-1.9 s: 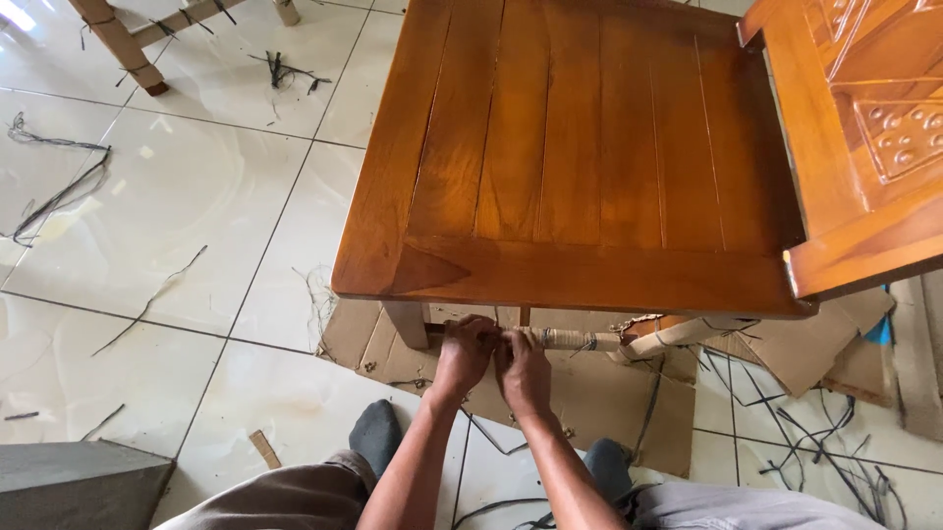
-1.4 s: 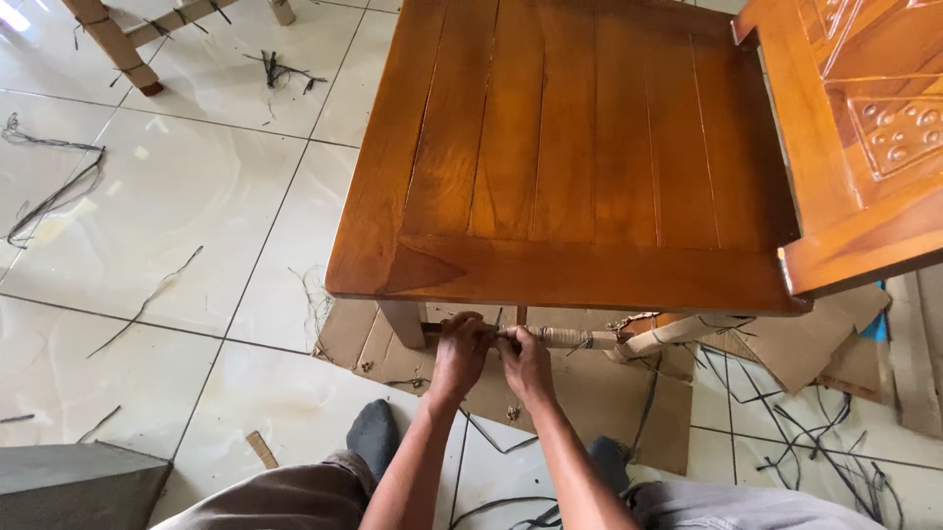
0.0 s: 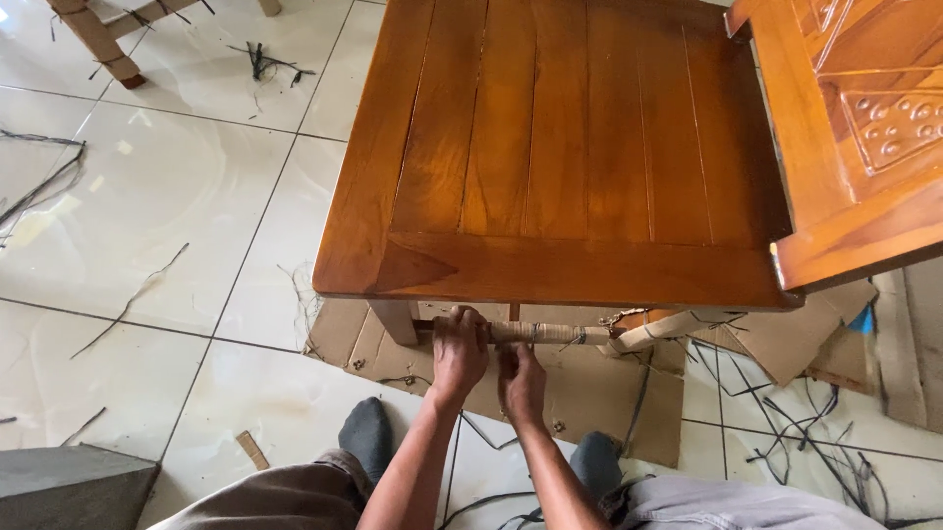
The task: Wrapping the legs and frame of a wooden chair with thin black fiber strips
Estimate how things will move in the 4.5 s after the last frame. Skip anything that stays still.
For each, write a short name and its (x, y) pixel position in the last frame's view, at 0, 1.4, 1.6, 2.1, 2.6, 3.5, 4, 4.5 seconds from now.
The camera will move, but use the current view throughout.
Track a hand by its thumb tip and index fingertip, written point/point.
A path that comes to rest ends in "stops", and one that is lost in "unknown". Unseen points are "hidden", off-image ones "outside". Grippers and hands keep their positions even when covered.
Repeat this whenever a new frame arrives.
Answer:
left hand: (483, 332)/(482, 329) (492, 333)/(481, 328) (485, 348)/(482, 320) (423, 393)/(421, 397) (454, 419)/(450, 420) (459, 426)/(455, 448) (463, 419)/(463, 428) (466, 423)/(468, 425)
right hand: (501, 357)/(497, 350) (484, 404)/(493, 407) (476, 429)/(478, 411) (478, 443)/(473, 418) (479, 455)/(465, 430) (494, 459)/(492, 450) (467, 450)/(471, 445) (469, 409)/(468, 407)

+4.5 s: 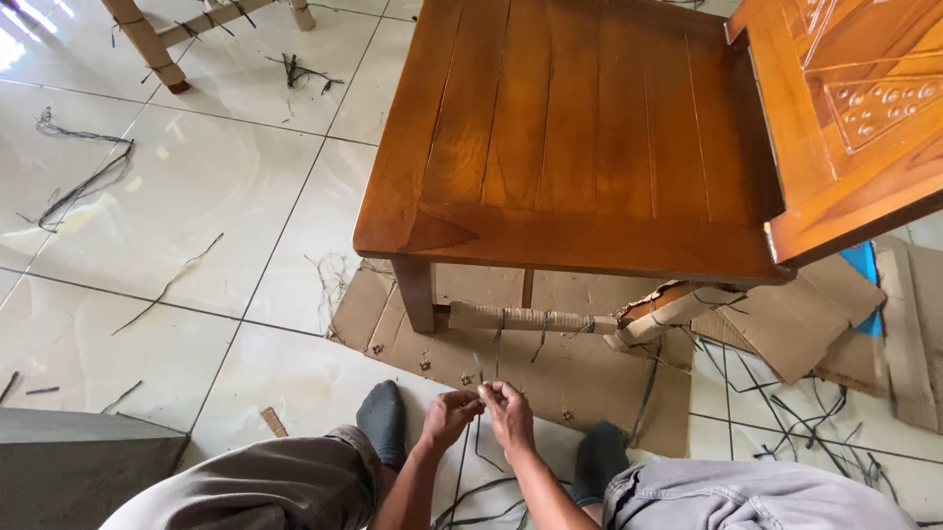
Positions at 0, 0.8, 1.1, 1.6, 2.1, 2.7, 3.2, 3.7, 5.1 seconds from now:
thin black fiber strip: (480, 399) (485, 385) (474, 378) (476, 347) (475, 336) (477, 339) (476, 340) (476, 333) (452, 339)
left hand: (479, 405)/(479, 408) (467, 322)/(478, 294) (470, 321)/(477, 303) (465, 322)/(471, 306) (474, 312)/(473, 308) (477, 313)/(469, 316) (477, 318)/(470, 316) (480, 304)/(473, 310) (448, 342)/(448, 332)
right hand: (482, 390)/(481, 390) (482, 387)/(478, 400) (472, 381)/(470, 392) (481, 332)/(475, 337) (475, 332)/(482, 333) (479, 332)/(482, 332) (481, 331)/(485, 334) (476, 330)/(480, 336) (455, 375)/(450, 373)

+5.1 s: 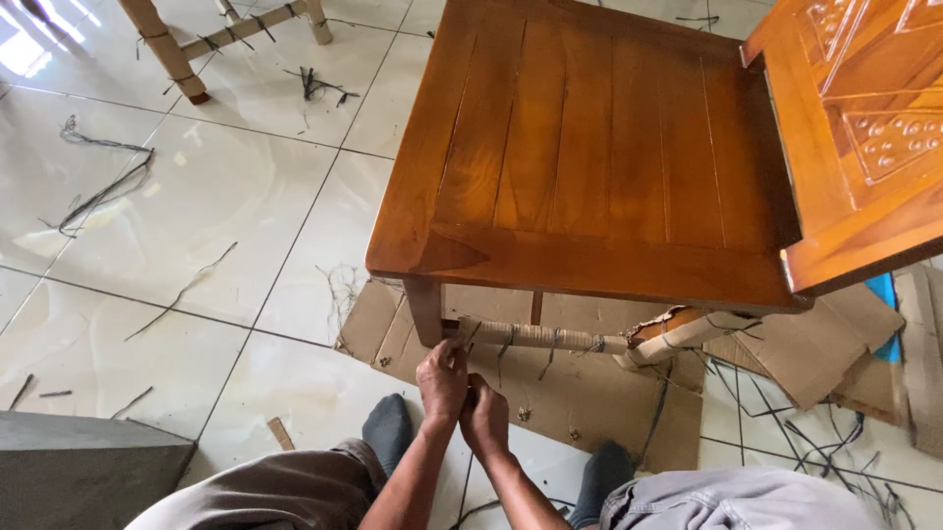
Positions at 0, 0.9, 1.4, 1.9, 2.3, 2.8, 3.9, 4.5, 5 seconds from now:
thin black fiber strip: (466, 353) (472, 354) (472, 353) (479, 336) (482, 335) (484, 328) (481, 331) (482, 340) (489, 333)
left hand: (460, 354)/(460, 344) (472, 369)/(471, 363) (469, 376)/(468, 371) (479, 338)/(477, 334) (470, 335)/(481, 325) (474, 328)/(479, 328) (472, 328)/(475, 324) (470, 327)/(468, 314) (472, 308)/(468, 309)
right hand: (467, 389)/(462, 386) (472, 347)/(479, 352) (473, 340)/(471, 340) (476, 344)/(473, 338) (490, 354)/(492, 338) (496, 344)/(500, 328) (486, 340)/(482, 339) (481, 348)/(487, 349) (490, 350)/(486, 349)

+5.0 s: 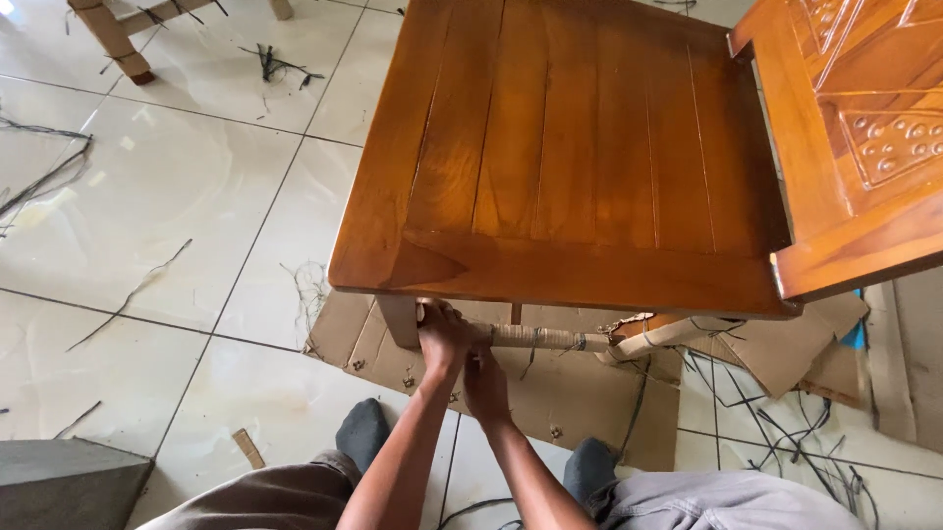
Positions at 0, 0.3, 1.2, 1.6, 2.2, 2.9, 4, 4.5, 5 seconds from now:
left hand: (452, 313)/(448, 314) (446, 307)/(449, 313) (455, 327)/(458, 325) (457, 333)/(464, 323) (458, 332)/(462, 331) (460, 335)/(459, 329) (460, 337)/(461, 330) (459, 339)/(455, 324) (454, 326)/(455, 327)
right hand: (471, 358)/(466, 356) (470, 356)/(461, 352) (475, 339)/(463, 327) (465, 337)/(467, 336) (467, 334)/(472, 331) (464, 336)/(463, 334) (465, 339)/(463, 334) (469, 345)/(471, 340) (472, 370)/(468, 366)

